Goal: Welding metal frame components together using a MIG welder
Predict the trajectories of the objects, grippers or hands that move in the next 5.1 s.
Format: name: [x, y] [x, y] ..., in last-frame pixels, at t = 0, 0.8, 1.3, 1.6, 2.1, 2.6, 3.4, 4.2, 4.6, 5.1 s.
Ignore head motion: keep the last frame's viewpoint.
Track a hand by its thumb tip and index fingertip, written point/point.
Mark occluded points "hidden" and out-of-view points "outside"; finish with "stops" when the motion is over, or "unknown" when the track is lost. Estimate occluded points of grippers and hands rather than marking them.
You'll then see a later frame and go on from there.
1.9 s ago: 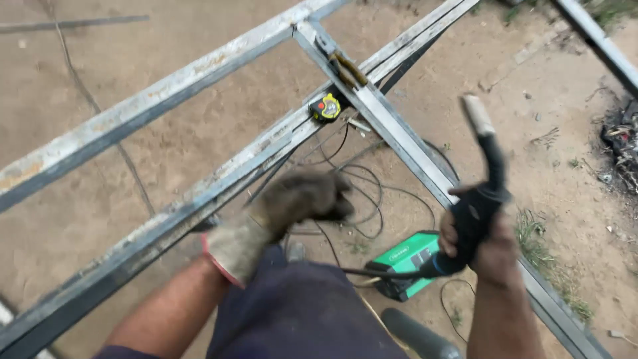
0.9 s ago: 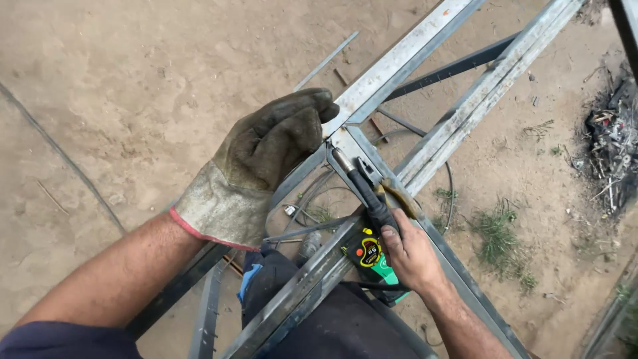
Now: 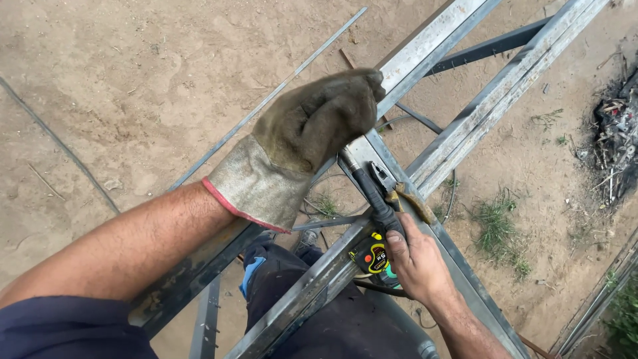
left hand: [343, 96]/[372, 103] [394, 168]/[394, 160] [368, 126]/[380, 140] [386, 177]/[385, 164] [385, 181]/[385, 163] [354, 110]/[375, 113] [394, 184]/[382, 169] [389, 176]/[387, 158] [396, 185]/[381, 174] [368, 130]/[380, 120]
right hand: [390, 230]/[387, 217] [397, 232]/[393, 232] [395, 231]/[393, 218] [394, 232]/[395, 217] [396, 232]/[400, 216] [397, 234]/[390, 232] [394, 234]/[394, 217] [405, 227]/[390, 236] [400, 231]/[387, 227] [407, 225]/[388, 229]

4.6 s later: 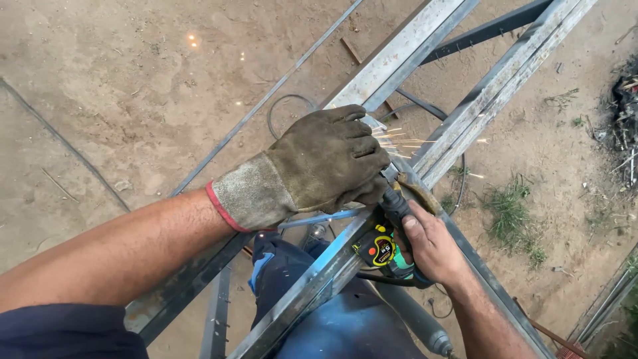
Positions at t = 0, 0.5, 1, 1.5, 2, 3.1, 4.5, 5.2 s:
left hand: [392, 175]/[376, 164] [356, 118]/[370, 107] [386, 174]/[374, 162] [374, 158]/[390, 130] [386, 183]/[384, 165] [364, 137]/[382, 127] [392, 191]/[382, 172] [354, 112]/[369, 102]
right hand: [403, 221]/[389, 217] [409, 215]/[391, 219] [407, 216]/[392, 220] [408, 215]/[393, 224] [408, 215]/[392, 219] [414, 214]/[389, 221] [409, 218]/[395, 233] [404, 219]/[390, 221]

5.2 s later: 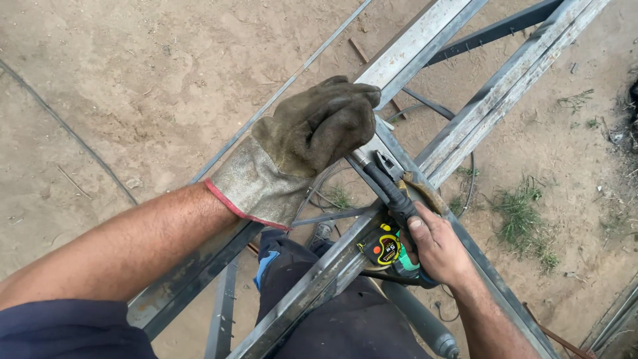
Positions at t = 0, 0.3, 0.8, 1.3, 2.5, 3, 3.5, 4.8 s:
left hand: [360, 111]/[376, 101] [397, 177]/[385, 160] [395, 174]/[386, 161] [359, 119]/[372, 107] [367, 122]/[380, 113] [396, 190]/[385, 174] [374, 134]/[385, 128] [380, 145]/[389, 133]

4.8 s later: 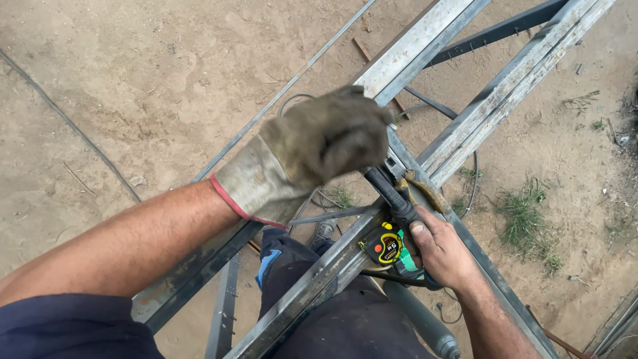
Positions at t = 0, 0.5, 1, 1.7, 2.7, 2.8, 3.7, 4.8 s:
black MIG welding torch: [403, 212] [403, 213] [407, 213] [422, 213] outside outside [503, 265] [424, 189]
left hand: [383, 141]/[392, 130] [398, 193]/[389, 177] [370, 116]/[381, 107] [372, 124]/[380, 109] outside outside outside [331, 96]/[332, 87]
right hand: [413, 228]/[401, 229] [411, 229]/[400, 223] [418, 226]/[399, 228] [437, 228]/[404, 218] outside outside [528, 277]/[483, 265] [437, 191]/[424, 207]

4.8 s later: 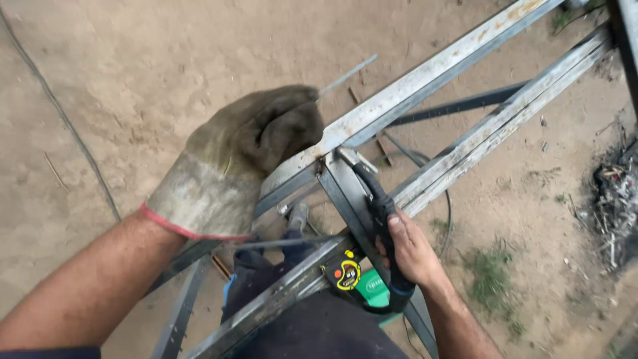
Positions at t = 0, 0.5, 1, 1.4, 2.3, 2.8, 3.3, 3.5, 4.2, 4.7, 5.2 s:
black MIG welding torch: [383, 210] [385, 210] [386, 209] [397, 206] [387, 209] stops
left hand: [300, 104]/[305, 100] [304, 86]/[332, 100] [363, 172]/[362, 156] [325, 94]/[347, 84] [363, 177]/[361, 158] [335, 109]/[353, 109] [363, 176]/[358, 164] [365, 170]/[362, 154] [367, 176]/[360, 168] [359, 142]/[356, 149] [364, 164]/[368, 152]
right hand: [393, 212]/[382, 227] [395, 214]/[384, 229] [396, 212]/[384, 228] [408, 211]/[392, 224] [395, 213]/[385, 228] stops

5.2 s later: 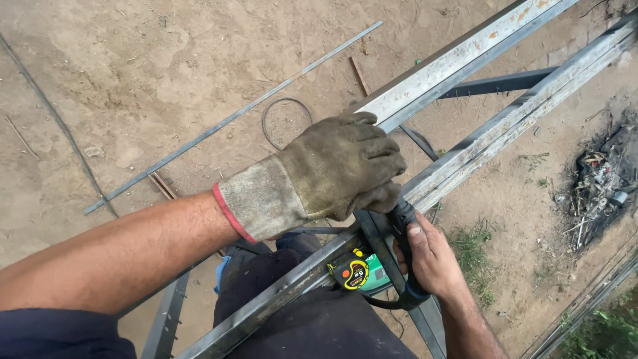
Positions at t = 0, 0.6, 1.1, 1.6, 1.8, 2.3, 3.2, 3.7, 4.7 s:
left hand: [397, 181]/[401, 166] [372, 115]/[381, 137] [373, 196]/[390, 177] [389, 167]/[379, 177] [368, 117]/[384, 111] [383, 197]/[385, 181] [388, 193]/[385, 181] [362, 132]/[376, 153] [386, 175]/[375, 168]

